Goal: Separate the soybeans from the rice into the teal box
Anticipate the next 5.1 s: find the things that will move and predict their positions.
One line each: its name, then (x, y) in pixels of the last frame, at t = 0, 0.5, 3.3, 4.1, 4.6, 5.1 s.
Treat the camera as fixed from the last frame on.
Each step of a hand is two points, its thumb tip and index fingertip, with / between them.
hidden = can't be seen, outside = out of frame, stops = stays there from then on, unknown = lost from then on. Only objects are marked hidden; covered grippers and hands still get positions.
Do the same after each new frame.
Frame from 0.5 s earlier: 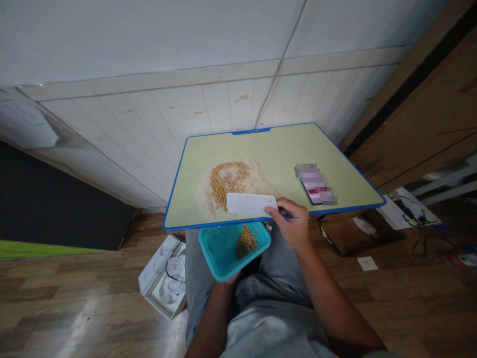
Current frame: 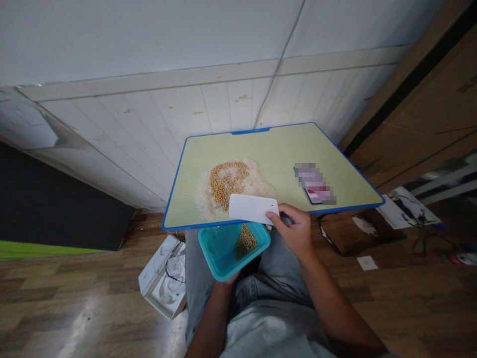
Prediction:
white rectangular card: (253, 209) (269, 202) (227, 214) (247, 206) (262, 197) (265, 185)
right hand: (268, 213)/(269, 219) (283, 209)/(284, 214) (243, 214)/(245, 221) (258, 216)/(262, 221) (273, 206)/(277, 214) (277, 191)/(277, 193)

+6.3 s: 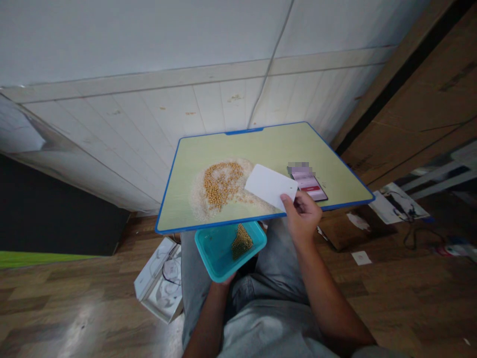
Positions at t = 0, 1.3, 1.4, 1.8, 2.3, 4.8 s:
white rectangular card: (271, 186) (269, 199) (272, 197) (273, 199) (269, 204) (239, 214)
right hand: (282, 195)/(281, 197) (281, 206)/(282, 212) (284, 206)/(284, 212) (284, 208)/(284, 214) (281, 211)/(281, 219) (254, 218)/(253, 225)

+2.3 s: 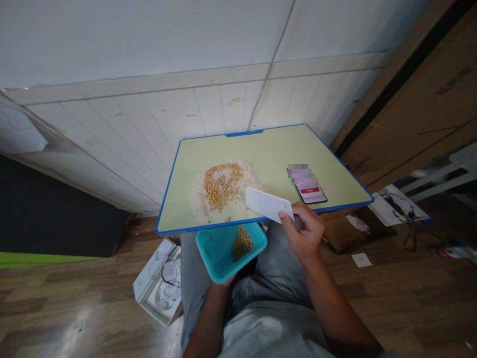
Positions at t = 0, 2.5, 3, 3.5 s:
white rectangular card: (269, 205) (239, 214) (226, 219) (234, 218)
right hand: (282, 212)/(281, 220) (254, 219)/(253, 226) (243, 220)/(242, 226) (249, 224)/(249, 232)

